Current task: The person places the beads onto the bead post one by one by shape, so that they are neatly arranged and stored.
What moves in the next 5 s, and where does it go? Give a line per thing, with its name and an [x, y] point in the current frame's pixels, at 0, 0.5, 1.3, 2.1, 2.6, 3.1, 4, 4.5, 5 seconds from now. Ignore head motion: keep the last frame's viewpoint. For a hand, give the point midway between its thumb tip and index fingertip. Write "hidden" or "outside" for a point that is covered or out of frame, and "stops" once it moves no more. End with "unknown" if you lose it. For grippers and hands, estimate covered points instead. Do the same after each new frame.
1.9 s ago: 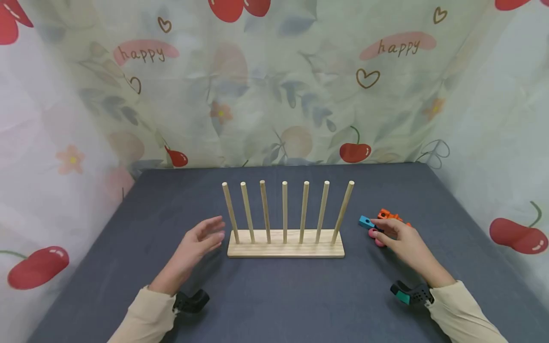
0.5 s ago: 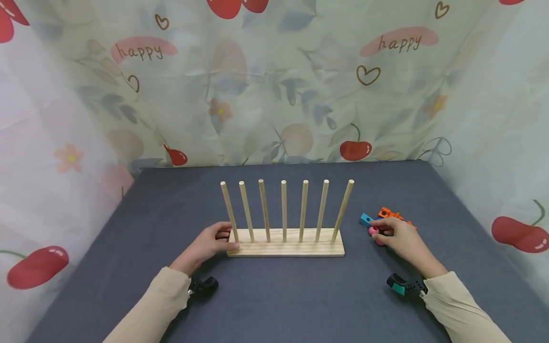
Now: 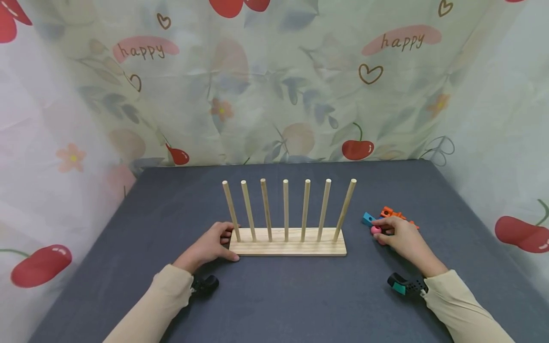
pink round bead: [376, 231] [376, 231] [376, 225] [351, 152] [300, 165] [286, 177] [285, 178] [286, 184] [286, 185]
right hand: [369, 228] [369, 227] [369, 219] [347, 153] [295, 165] [280, 177] [279, 177] [280, 181] [282, 184]

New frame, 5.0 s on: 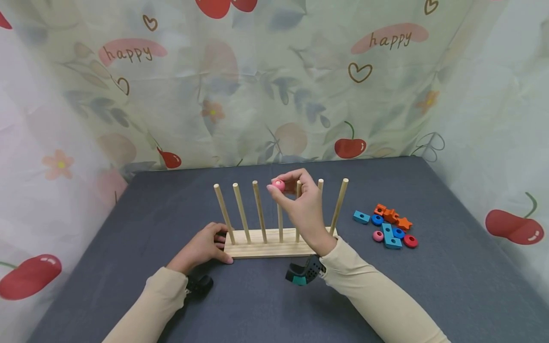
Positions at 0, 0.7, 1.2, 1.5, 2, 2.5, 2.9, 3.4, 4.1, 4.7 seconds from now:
pink round bead: [279, 186] [281, 219] [282, 232] [281, 236] stops
right hand: [274, 185] [277, 215] [277, 230] [278, 231] [279, 233] [280, 233] [295, 244] [329, 256] [374, 220] [372, 233]

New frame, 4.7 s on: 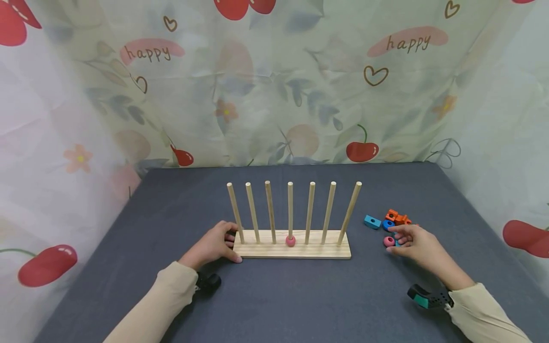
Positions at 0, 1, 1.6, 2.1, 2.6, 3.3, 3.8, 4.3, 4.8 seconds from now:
pink round bead: [389, 241] [387, 236] [377, 213] [369, 177] [342, 163] [294, 171] [289, 181] [290, 194] [290, 215]
right hand: [382, 238] [382, 236] [369, 211] [360, 177] [336, 163] [290, 171] [286, 180] [286, 193] [287, 213]

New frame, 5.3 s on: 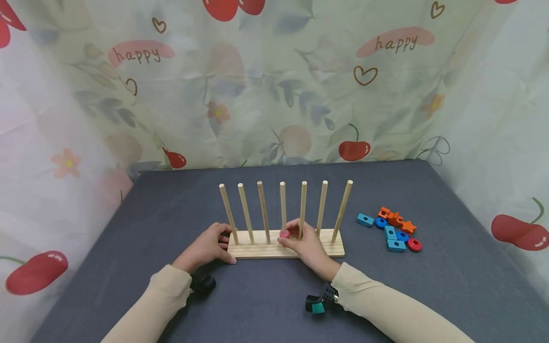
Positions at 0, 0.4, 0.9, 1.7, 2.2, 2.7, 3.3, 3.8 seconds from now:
right hand: [281, 234] [281, 234] [280, 234] [298, 244] [329, 248] [390, 220] [409, 208] [397, 212]

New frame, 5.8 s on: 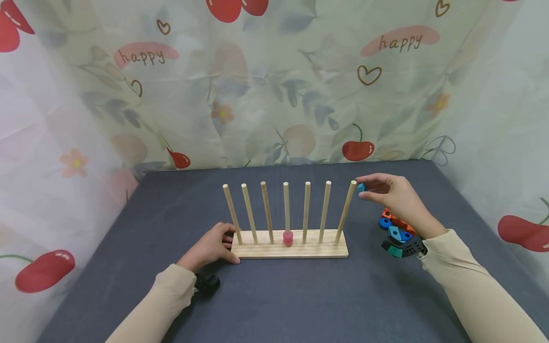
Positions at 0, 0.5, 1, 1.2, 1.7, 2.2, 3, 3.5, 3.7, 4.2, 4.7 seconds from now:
light blue semicircular bead: [362, 190] [364, 162] [338, 171] [328, 171] [312, 178] [309, 180] [308, 185] [307, 192] [306, 198] [306, 217] [305, 230]
right hand: [354, 187] [358, 161] [334, 170] [325, 171] [309, 179] [304, 180] [306, 183] [307, 191] [306, 196] [305, 214] [305, 225]

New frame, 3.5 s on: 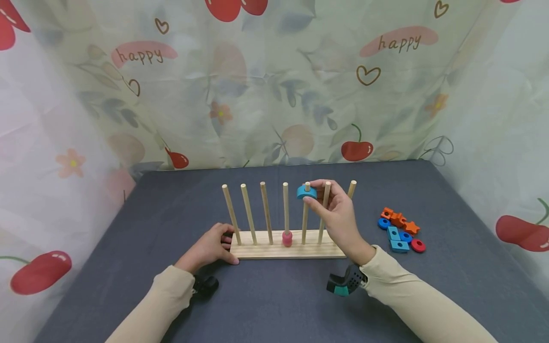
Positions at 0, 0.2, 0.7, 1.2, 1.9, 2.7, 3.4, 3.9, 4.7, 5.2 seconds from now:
light blue semicircular bead: [306, 192] [306, 198] [306, 217] [304, 230] [303, 240] stops
right hand: [306, 191] [305, 197] [304, 214] [304, 225] [303, 233] [304, 235] [328, 252] [382, 223] [389, 244] [388, 242]

